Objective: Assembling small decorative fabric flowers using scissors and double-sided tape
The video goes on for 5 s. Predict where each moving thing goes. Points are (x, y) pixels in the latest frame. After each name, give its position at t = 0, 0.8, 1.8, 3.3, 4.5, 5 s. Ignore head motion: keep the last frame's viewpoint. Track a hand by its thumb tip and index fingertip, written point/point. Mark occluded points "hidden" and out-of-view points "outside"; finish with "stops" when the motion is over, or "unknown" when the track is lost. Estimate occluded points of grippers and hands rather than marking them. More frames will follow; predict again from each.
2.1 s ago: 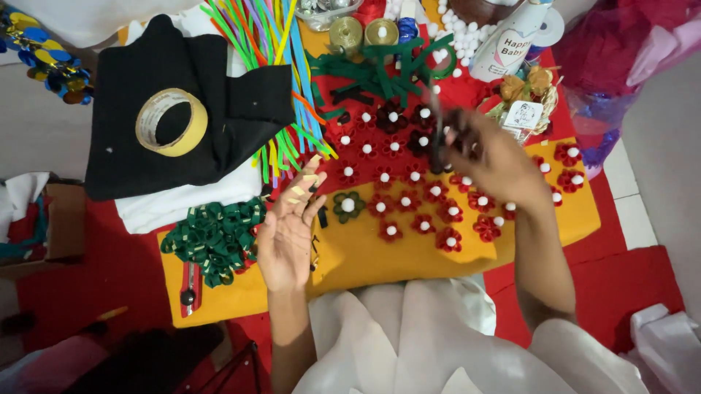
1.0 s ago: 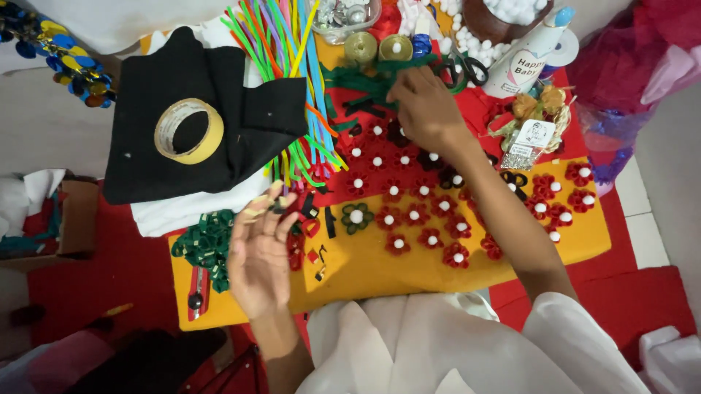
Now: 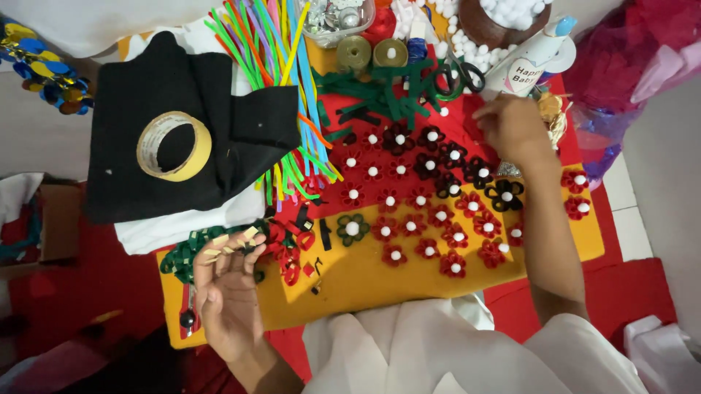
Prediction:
red felt strip: hidden hidden (402, 229) (391, 270) (396, 284) (381, 266)
left hand: (213, 287)/(224, 242) (256, 252)/(258, 213) (377, 226)/(322, 195) (387, 242)/(357, 207) (412, 281)/(366, 233) (393, 262)/(350, 223)
right hand: (487, 124)/(474, 119) (472, 132)/(475, 133) (423, 236)/(423, 225) (401, 254)/(407, 245) (395, 222)/(395, 214) (420, 258)/(422, 256)

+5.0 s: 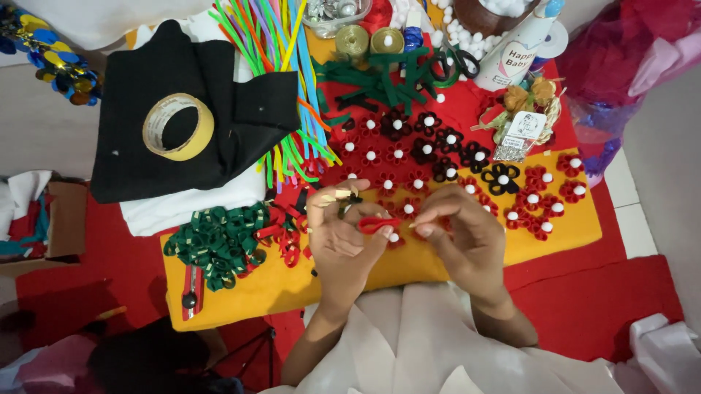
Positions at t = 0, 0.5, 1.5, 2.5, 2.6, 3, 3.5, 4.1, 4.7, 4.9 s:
red felt strip: (378, 224) (382, 220) (387, 224) (358, 228) (345, 233) (345, 232) (345, 232) (345, 232) (345, 232) hidden
left hand: (390, 228)/(348, 189) (393, 226)/(347, 197) (394, 228)/(351, 202) (277, 256)/(235, 223) (270, 255)/(228, 224) (302, 245)/(276, 202) (313, 256)/(307, 189) (319, 247)/(303, 198) (331, 239)/(319, 199) (349, 222)/(341, 202)
right hand: (416, 223)/(418, 221) (405, 219)/(405, 217) (404, 228)/(408, 223) (369, 233)/(368, 231) (353, 235)/(356, 236) (367, 234)/(369, 235) (432, 166)/(426, 157) (462, 110)/(458, 112) (466, 96)/(468, 92) (470, 103)/(464, 98)

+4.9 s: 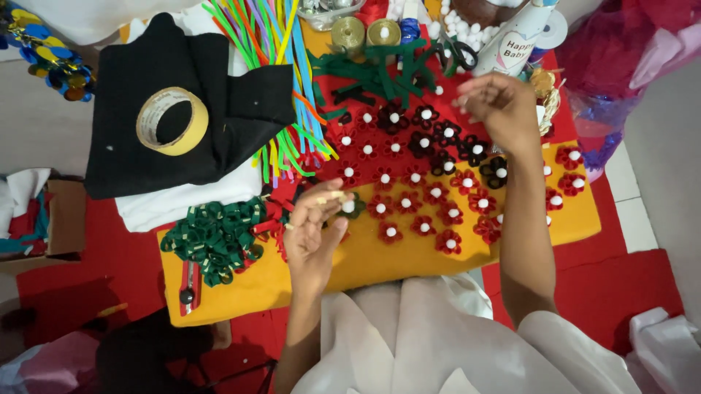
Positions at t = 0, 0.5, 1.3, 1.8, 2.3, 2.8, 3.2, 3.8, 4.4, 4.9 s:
red felt strip: (460, 104) (380, 187) (382, 221) (385, 221) (377, 206) (376, 212) (383, 225) (366, 219) (364, 216) (369, 212)
left hand: (344, 219)/(336, 199) (353, 183)/(348, 176) (380, 205)/(375, 195) (387, 205)/(374, 186) (409, 231)/(336, 173) (389, 212)/(345, 179) (403, 222)/(370, 193) (381, 218)/(330, 177) (385, 220)/(332, 184) (392, 218)/(346, 180)
right hand: (467, 98)/(461, 93) (411, 202)/(408, 189) (392, 206)/(394, 191) (390, 201)/(382, 196) (393, 199)/(389, 192) (394, 206)/(397, 197) (382, 190)/(379, 179) (404, 211)/(404, 209) (386, 212)/(389, 207) (388, 207)/(392, 200)

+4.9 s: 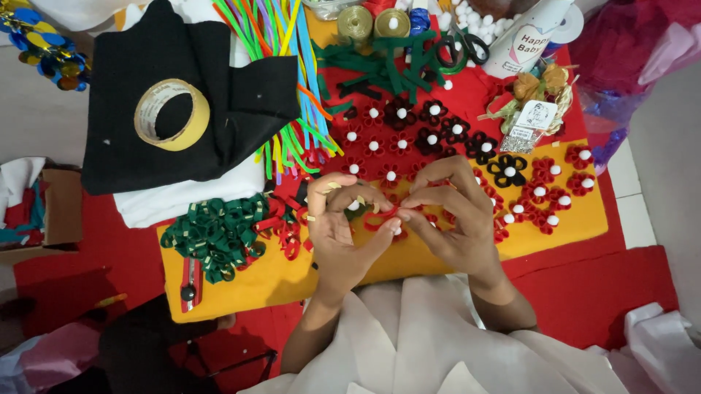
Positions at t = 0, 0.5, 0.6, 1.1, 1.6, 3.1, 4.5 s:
red felt strip: (381, 217) (387, 216) (389, 215) (392, 216) (411, 210) (346, 235) (346, 235)
left hand: (402, 220)/(355, 180) (409, 215)/(368, 187) (410, 216)/(370, 188) (409, 220)/(368, 176) (412, 276)/(361, 220) (331, 248)/(316, 192) (351, 225)/(321, 192)
right hand: (398, 209)/(402, 201) (410, 205)/(419, 199) (410, 206)/(417, 200) (406, 211)/(409, 207) (427, 202)/(431, 200) (404, 212)/(402, 205) (469, 99)/(462, 92)

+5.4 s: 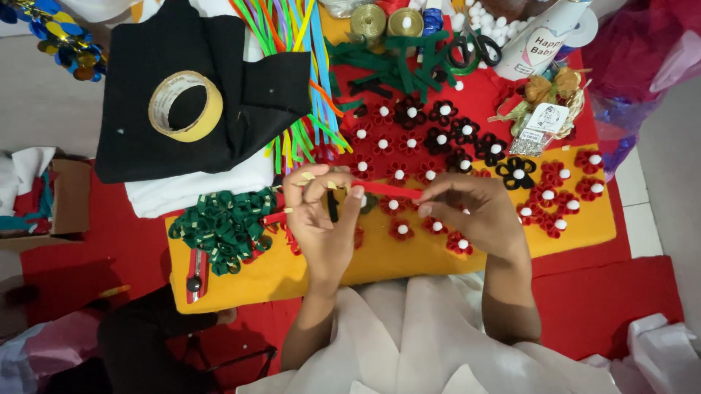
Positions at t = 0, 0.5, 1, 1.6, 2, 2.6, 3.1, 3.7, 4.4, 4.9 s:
red felt strip: (387, 190) (386, 194) (392, 202) (412, 231) (411, 231) (388, 211) (380, 211) (385, 222) stops
left hand: (362, 187)/(326, 168) (361, 192)/(326, 172) (361, 194)/(319, 183) (408, 219)/(377, 187) (410, 219)/(381, 185) (404, 230)/(346, 178) (397, 218)/(346, 179) (404, 221)/(372, 191) (386, 218)/(338, 192) (390, 219)/(344, 198)
right hand: (418, 211)/(417, 201) (412, 221)/(411, 199) (426, 211)/(425, 206) (416, 211)/(414, 210) (414, 211)/(409, 208) (405, 210)/(407, 203) (398, 213)/(397, 207) (380, 180)/(386, 172) (412, 220)/(410, 218) (406, 213)/(408, 212)

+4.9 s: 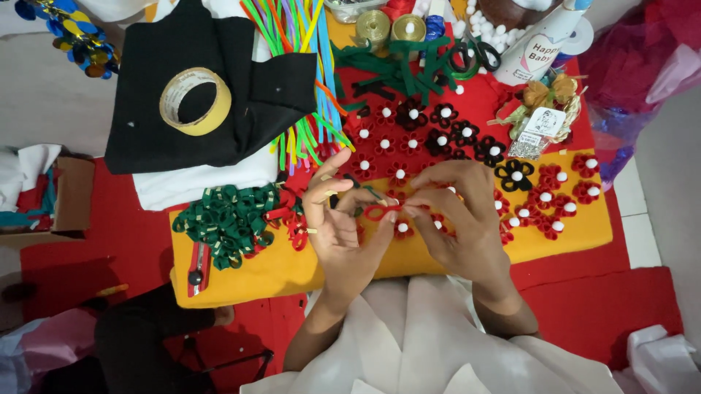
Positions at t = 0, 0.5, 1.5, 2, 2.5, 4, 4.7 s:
red felt strip: (381, 212) (386, 215) (407, 187) (399, 208) (368, 246) stops
left hand: (390, 208)/(346, 186) (394, 211)/(351, 191) (383, 245)/(324, 200) (337, 256)/(300, 208) (339, 249)/(342, 239) (350, 241)/(357, 234) (348, 243)/(352, 234)
right hand: (405, 202)/(407, 202) (411, 205)/(417, 201) (431, 187)/(430, 182) (413, 205)/(409, 197) (373, 229)/(380, 234) (377, 235)/(381, 232) (420, 205)/(405, 199)

